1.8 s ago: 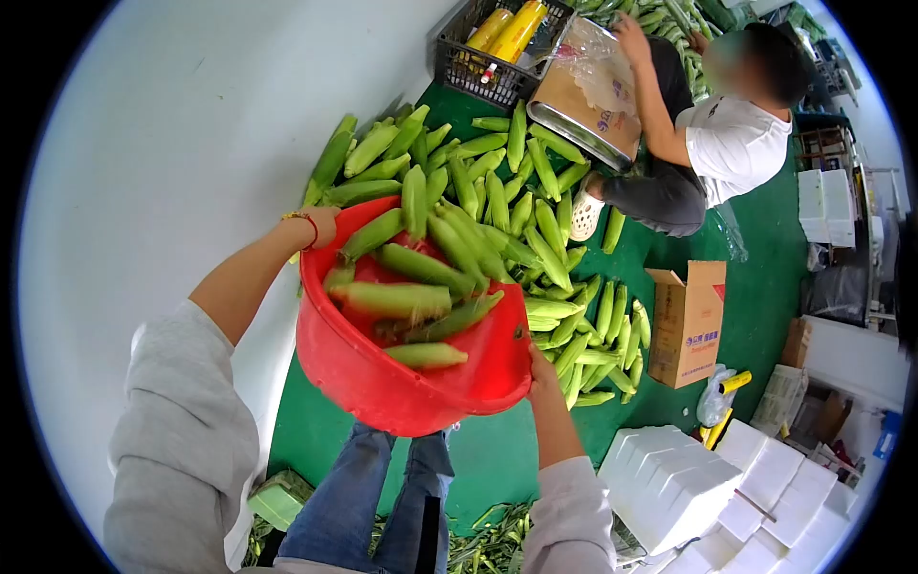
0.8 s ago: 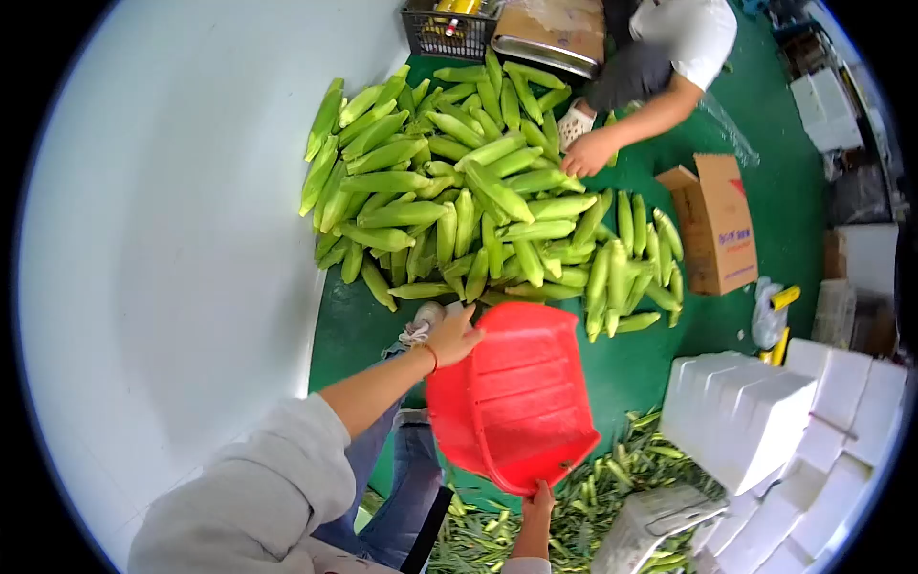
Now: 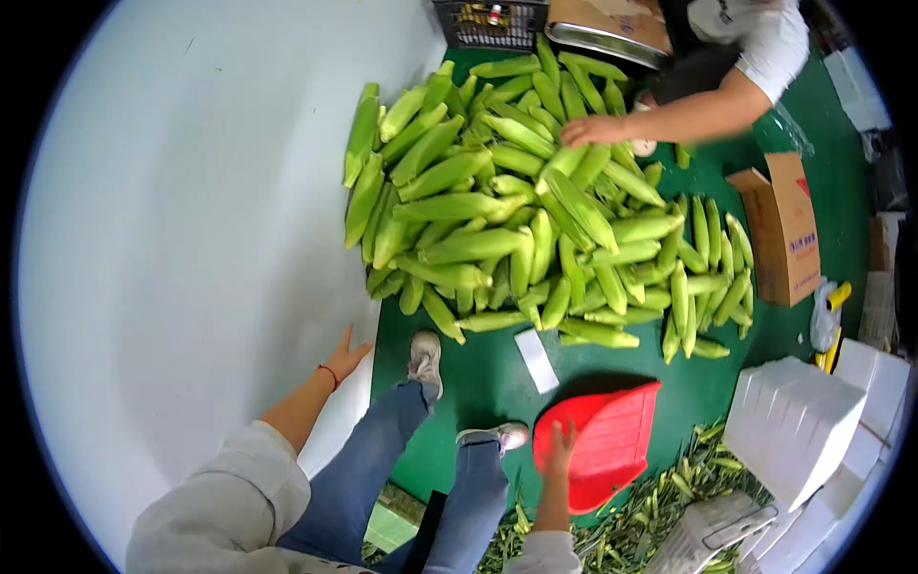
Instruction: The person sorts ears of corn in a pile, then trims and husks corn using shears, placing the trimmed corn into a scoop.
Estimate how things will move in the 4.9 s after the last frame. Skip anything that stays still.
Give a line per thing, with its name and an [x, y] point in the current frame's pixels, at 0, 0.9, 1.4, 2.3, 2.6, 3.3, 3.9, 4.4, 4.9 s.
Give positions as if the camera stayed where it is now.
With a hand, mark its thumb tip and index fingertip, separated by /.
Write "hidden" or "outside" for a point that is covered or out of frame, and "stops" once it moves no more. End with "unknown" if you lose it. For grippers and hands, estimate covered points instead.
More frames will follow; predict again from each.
bunch of green corn ears: [459, 237] [448, 212] [504, 144] hidden hidden hidden hidden hidden hidden
bunch of green corn ears: hidden hidden hidden [419, 234] [420, 233] [492, 178] hidden hidden hidden
bunch of green corn ears: hidden hidden hidden [377, 142] [377, 142] [377, 142] [376, 136] [427, 148] [455, 184]
left hand: [371, 344]/[351, 326] [397, 206]/[399, 194] [484, 118]/[494, 119] [375, 254]/[354, 247] [384, 247]/[367, 238] [442, 219]/[442, 188] [373, 184]/[356, 177] [401, 154]/[394, 144] [416, 219]/[410, 195]
right hand: [557, 428]/[571, 421] [447, 261]/[469, 255] [560, 166]/[544, 172] [436, 236]/[449, 237] [432, 208]/[435, 217] [520, 176]/[500, 156] [370, 137]/[395, 108] [421, 177]/[430, 174] [441, 215]/[449, 204]

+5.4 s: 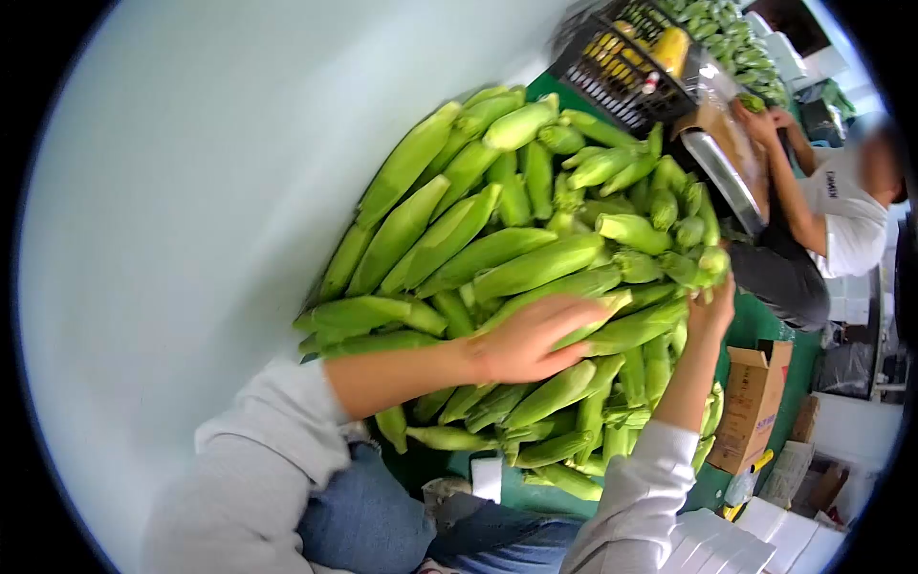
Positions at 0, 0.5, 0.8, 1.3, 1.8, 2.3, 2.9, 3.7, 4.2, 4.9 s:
bunch of green corn ears: [359, 323] [366, 322] [394, 355] [449, 391] [702, 282] hidden hidden hidden hidden hidden
bunch of green corn ears: hidden hidden hidden hidden hidden [397, 361] [430, 366] [715, 334] [698, 333] hidden
bunch of green corn ears: hidden hidden hidden hidden hidden hidden hidden hidden [520, 322] [420, 244]
left hand: [584, 349]/[606, 312] [350, 337]/[341, 302] [369, 376]/[381, 343] [417, 425]/[440, 381] [701, 372]/[703, 322] [349, 358]/[345, 328] [410, 402]/[404, 390] [702, 367]/[714, 314] [555, 227]/[574, 186] [386, 297]/[372, 265]
right hand: [731, 275]/[723, 275] [374, 377]/[401, 375] [360, 372]/[386, 358] [489, 402]/[498, 390] [716, 317]/[723, 315] [692, 317]/[711, 314] [460, 383]/[482, 347] [665, 435]/[682, 418] [639, 494]/[644, 486] [446, 278]/[448, 279]

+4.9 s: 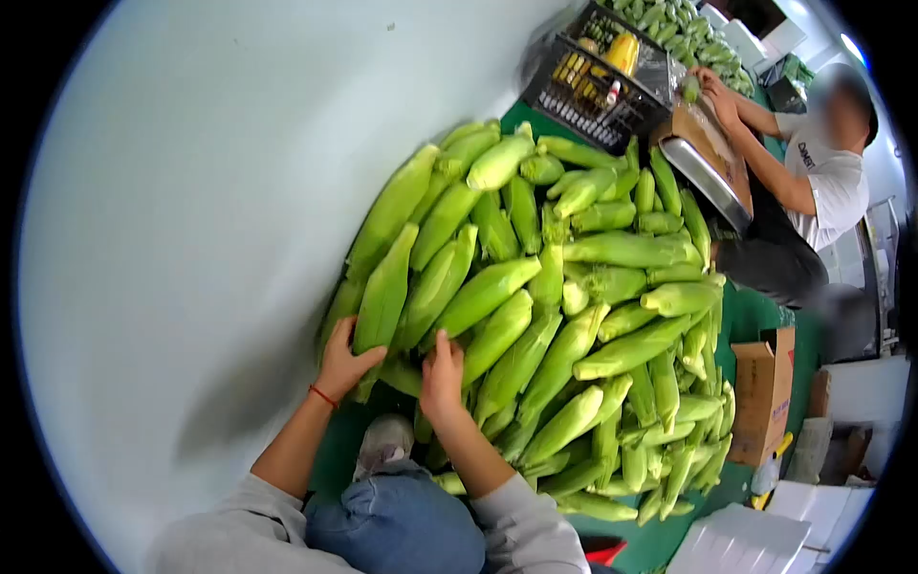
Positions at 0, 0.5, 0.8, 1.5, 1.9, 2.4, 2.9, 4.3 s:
bunch of green corn ears: [413, 294] [657, 288] [704, 266] [686, 263] hidden hidden hidden hidden
bunch of green corn ears: [394, 208] [394, 208] [394, 208] [421, 221] [445, 205] [698, 293] [722, 289] [714, 279]
left hand: [385, 351]/[367, 320] [572, 362]/[574, 304] [690, 315]/[687, 282] [410, 250]/[397, 235] [434, 225]/[430, 212] [660, 365]/[668, 301] [710, 346]/[720, 305] [517, 411]/[533, 347]
right hand: [443, 325]/[445, 325] [582, 351]/[632, 346] [712, 288]/[712, 283] [433, 227]/[462, 227] [444, 257]/[450, 251] [665, 359]/[672, 346] [733, 310]/[721, 300] [536, 415]/[575, 393]

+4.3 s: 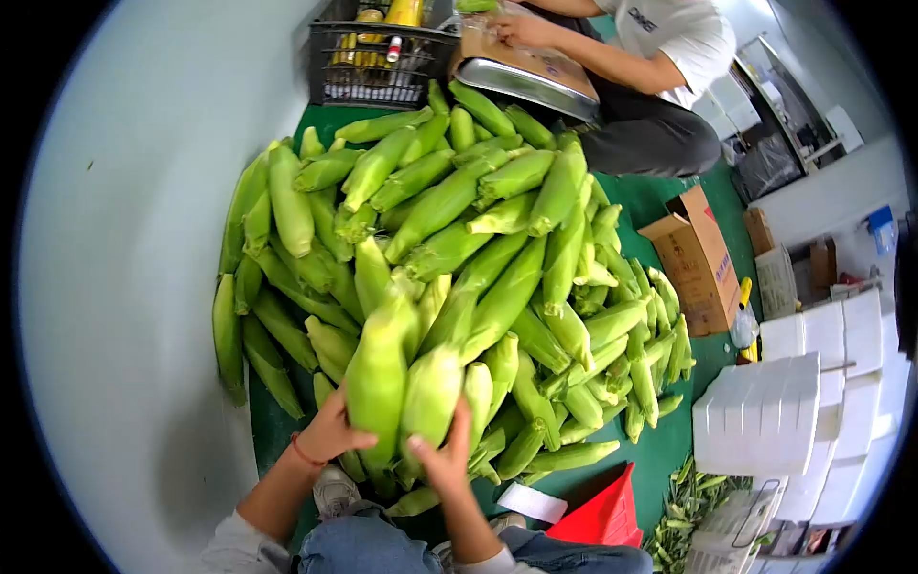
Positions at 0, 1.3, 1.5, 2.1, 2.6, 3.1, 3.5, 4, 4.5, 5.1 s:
red plastic scoop: [604, 515] [604, 515] [604, 515] [604, 515] [604, 515] [604, 515] [595, 546] [673, 571] hidden hidden
white paper slip: [532, 502] [511, 499] [512, 498] [367, 467] [432, 409] [572, 322] [595, 331] [595, 331] [595, 331] hidden
bunch of green corn ears: hidden [361, 434] [361, 434] [350, 414] [405, 355] [588, 260] hidden hidden hidden hidden
left hand: [381, 441]/[372, 364] [441, 512]/[476, 494] [426, 529]/[479, 525] [347, 440]/[332, 409] [394, 415]/[391, 344] [584, 293]/[595, 247] [493, 340]/[547, 307] [736, 573]/[755, 529] unknown
right hand: [410, 432]/[447, 387] [521, 516]/[524, 503] [527, 514]/[534, 493] [366, 470]/[365, 448] [440, 417]/[471, 389] [648, 364]/[653, 338] outside outside unknown

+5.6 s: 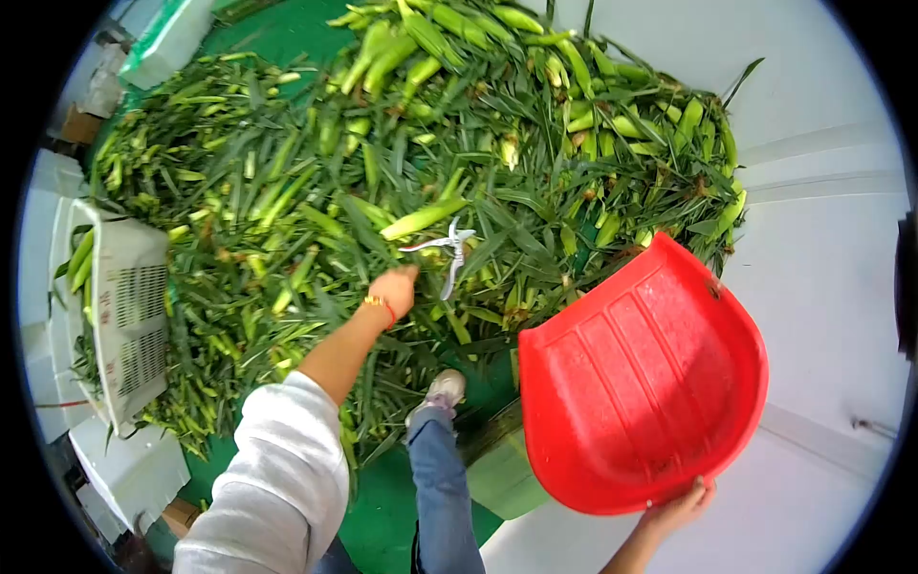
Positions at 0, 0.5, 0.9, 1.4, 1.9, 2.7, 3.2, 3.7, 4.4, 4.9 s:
red plastic scoop: [643, 380] [626, 366] [585, 308] [604, 316] [412, 316] [165, 375] [161, 376] [184, 361] [245, 311] [255, 318]
pruning shears: [452, 247] [437, 251] [474, 300] [575, 290] [323, 336] [153, 387] [77, 409] [120, 353] [185, 317] [239, 365]
corn ear with long stalk: [422, 220] [422, 220] [422, 220] [422, 220] [422, 220] [422, 220] [422, 220] [422, 220] [422, 220] [387, 221]
left hand: [404, 285]/[410, 270] [400, 248]/[413, 235] [521, 313]/[524, 312] [595, 310]/[593, 309] [331, 336]/[342, 347] [92, 408]/[104, 395] [94, 431]/[110, 423] [132, 358]/[135, 375] [206, 324]/[198, 327] [261, 359]/[251, 359]
right hand: [702, 479]/[703, 469] [683, 402]/[685, 405] [554, 296]/[559, 294] [604, 319]/[614, 292] [352, 345]/[352, 312] [82, 430]/[80, 403] [99, 450]/[89, 418] [266, 385]/[258, 368] [506, 286]/[509, 274] [381, 237]/[381, 211]

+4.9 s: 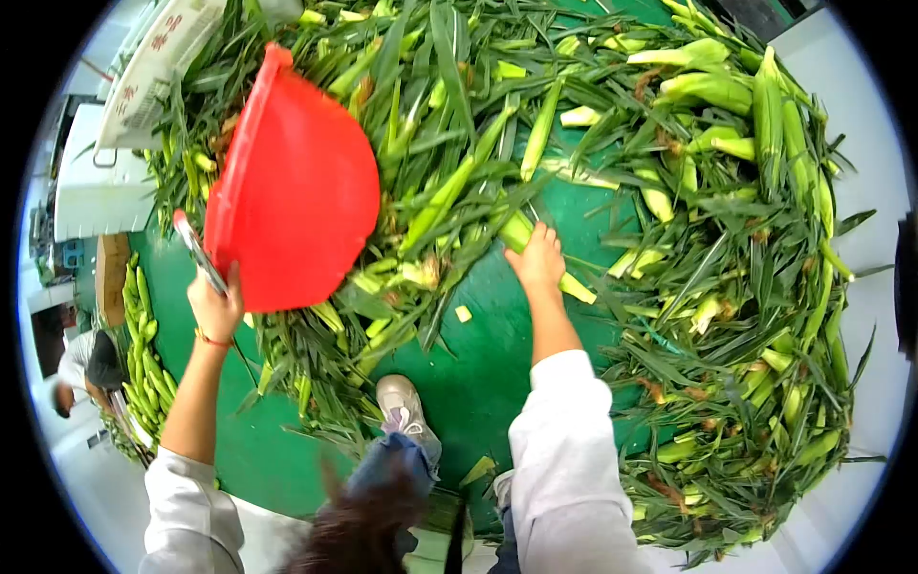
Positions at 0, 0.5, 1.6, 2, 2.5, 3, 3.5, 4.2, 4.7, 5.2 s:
red plastic scoop: [290, 189] [323, 251] [354, 271] stops
pruning shears: [198, 251] [341, 408] [602, 438] [608, 506] [557, 454] [607, 450] [590, 482] [566, 487] [571, 481] [588, 468]
corn ear with long stalk: [534, 248] [596, 573] outside outside outside [633, 572] [617, 565] outside outside [610, 572]
left hand: [232, 265]/[221, 254] [316, 427]/[307, 420] [574, 459]/[562, 449] [585, 526]/[587, 509] [552, 470]/[572, 453] [584, 463]/[590, 448] [565, 512]/[598, 475] [570, 506]/[584, 483] [574, 506]/[585, 484] [564, 497]/[577, 470]
right hand: [508, 255]/[539, 228] [656, 455]/[695, 432] [657, 511]/[647, 486] [641, 531]/[633, 496] [659, 496]/[670, 473] [623, 496]/[614, 467] [612, 497]/[606, 468] [649, 484]/[661, 469] [630, 497]/[631, 466] [607, 480]/[623, 461]

